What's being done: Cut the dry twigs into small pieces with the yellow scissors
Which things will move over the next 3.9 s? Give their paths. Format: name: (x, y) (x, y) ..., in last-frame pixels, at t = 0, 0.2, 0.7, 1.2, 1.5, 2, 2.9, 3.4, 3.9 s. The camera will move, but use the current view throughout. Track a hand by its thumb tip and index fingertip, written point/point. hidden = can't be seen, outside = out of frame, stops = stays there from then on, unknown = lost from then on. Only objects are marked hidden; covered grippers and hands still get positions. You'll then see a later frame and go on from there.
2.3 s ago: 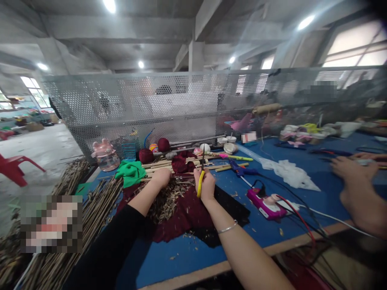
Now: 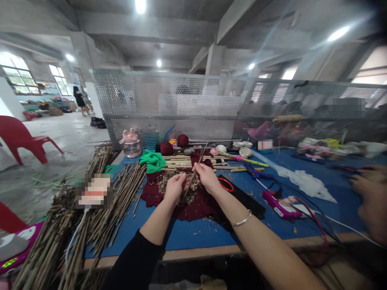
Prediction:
scissors with yellow and red handles: (223, 183) (223, 183) (223, 183) (223, 183) (223, 183) (223, 183) (223, 183) (212, 181) (215, 176)
thin dry twig: (199, 164) (198, 174) (200, 203) (201, 197) (203, 198) (202, 211) (191, 183) (187, 180) (176, 173)
left hand: (188, 173)/(189, 178) (185, 172)/(185, 177) (184, 174)/(185, 173) (190, 180)/(191, 186) (183, 183)/(187, 170) (184, 170)/(187, 174) (194, 179)/(195, 184) (189, 173)/(189, 180) (183, 171)/(182, 167)
right hand: (194, 164)/(193, 171) (204, 162)/(203, 169) (189, 184)/(191, 194) (195, 179)/(196, 188) (198, 180)/(199, 189) (190, 190)/(192, 200) (193, 194)/(200, 195) (208, 175)/(209, 172) (212, 181)/(214, 170)

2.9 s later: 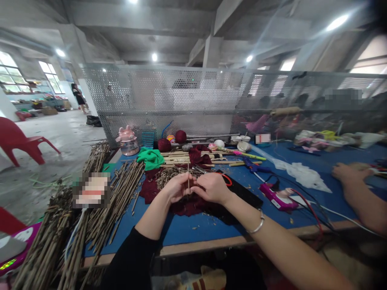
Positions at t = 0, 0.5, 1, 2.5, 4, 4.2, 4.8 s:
scissors with yellow and red handles: (223, 179) (209, 176) (213, 172) (205, 169) (204, 171) stops
thin dry twig: (189, 179) (185, 176) (173, 170) (175, 172) (178, 177) stops
left hand: (191, 175)/(193, 180) (187, 169)/(187, 176) (181, 167)/(180, 163) (185, 169)/(186, 170) (190, 174)/(189, 175) (190, 175)/(190, 175) (188, 172)/(188, 173)
right hand: (191, 190)/(198, 190) (206, 171)/(207, 167) (211, 176)/(212, 165) (192, 178)/(195, 173) (190, 181)/(196, 176) (190, 181)/(194, 177) (189, 181)/(195, 181)

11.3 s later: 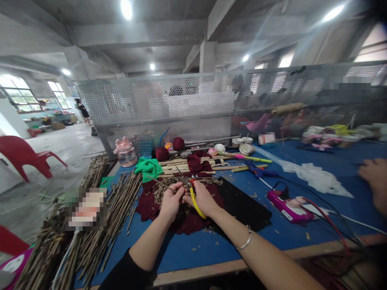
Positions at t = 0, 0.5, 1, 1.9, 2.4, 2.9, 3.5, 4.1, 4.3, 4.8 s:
scissors with yellow and red handles: (191, 190) (192, 191) (190, 190) (190, 190) (198, 186) (198, 188) (198, 188) (197, 186) (194, 181) (194, 180)
thin dry twig: (167, 187) (167, 187) (164, 186) (166, 187) (182, 201) (190, 197) (192, 202) (174, 214) (180, 211) (187, 212)
left hand: (185, 187)/(183, 183) (186, 187)/(184, 185) (183, 186)/(181, 183) (182, 185)/(180, 185) (178, 183)/(181, 183) (180, 190)/(187, 179) (180, 184)/(181, 178) (174, 182)/(176, 188) (175, 179)/(177, 181) (176, 180)/(177, 178)
right hand: (185, 197)/(190, 188) (185, 197)/(192, 188) (186, 194)/(194, 194) (185, 194)/(193, 195) (192, 187)/(198, 190) (190, 191)/(196, 193) (190, 191)/(194, 191) (192, 188)/(198, 191) (188, 182)/(193, 182) (187, 182)/(190, 186)

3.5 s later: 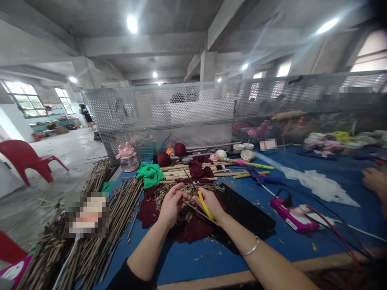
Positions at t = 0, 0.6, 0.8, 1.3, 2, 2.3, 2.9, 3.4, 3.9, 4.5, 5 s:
scissors with yellow and red handles: (200, 195) (199, 193) (196, 187) (196, 186) (196, 187) (204, 188) (189, 192) stops
thin dry twig: (194, 209) (176, 221) (182, 218) (189, 219) (176, 193) (175, 184) (182, 196) (180, 195) stops
left hand: (182, 190)/(183, 184) (176, 188)/(177, 195) (177, 185)/(179, 187) (178, 186)/(179, 184) (175, 185)/(171, 188) (172, 184)/(169, 185) (184, 193)/(186, 191) (181, 193)/(183, 192) (180, 193)/(182, 193) (181, 193)/(184, 193) (181, 191)/(184, 187)
right hand: (192, 197)/(196, 198) (193, 195)/(200, 198) (189, 189)/(195, 188) (188, 188)/(192, 192) (186, 198)/(188, 197) (201, 193)/(203, 191) (183, 201)/(189, 192) (181, 201)/(190, 193) (183, 198)/(191, 194) (181, 202)/(189, 193) (181, 201)/(188, 193)

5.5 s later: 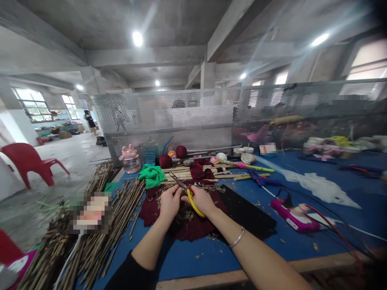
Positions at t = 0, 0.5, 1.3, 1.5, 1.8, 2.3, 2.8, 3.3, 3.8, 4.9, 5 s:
thin dry twig: (180, 191) (180, 193) (178, 189) (179, 189) (180, 189) (178, 188) (179, 188) (176, 185) stops
left hand: (181, 189)/(183, 186) (181, 191)/(185, 194) (180, 188)/(182, 189) (181, 189)/(184, 191) (182, 189)/(184, 188) (181, 188)/(184, 188) (182, 188)/(183, 190) (179, 188)/(182, 192) (179, 187)/(179, 187) (177, 187)/(180, 189) (178, 187)/(181, 191)

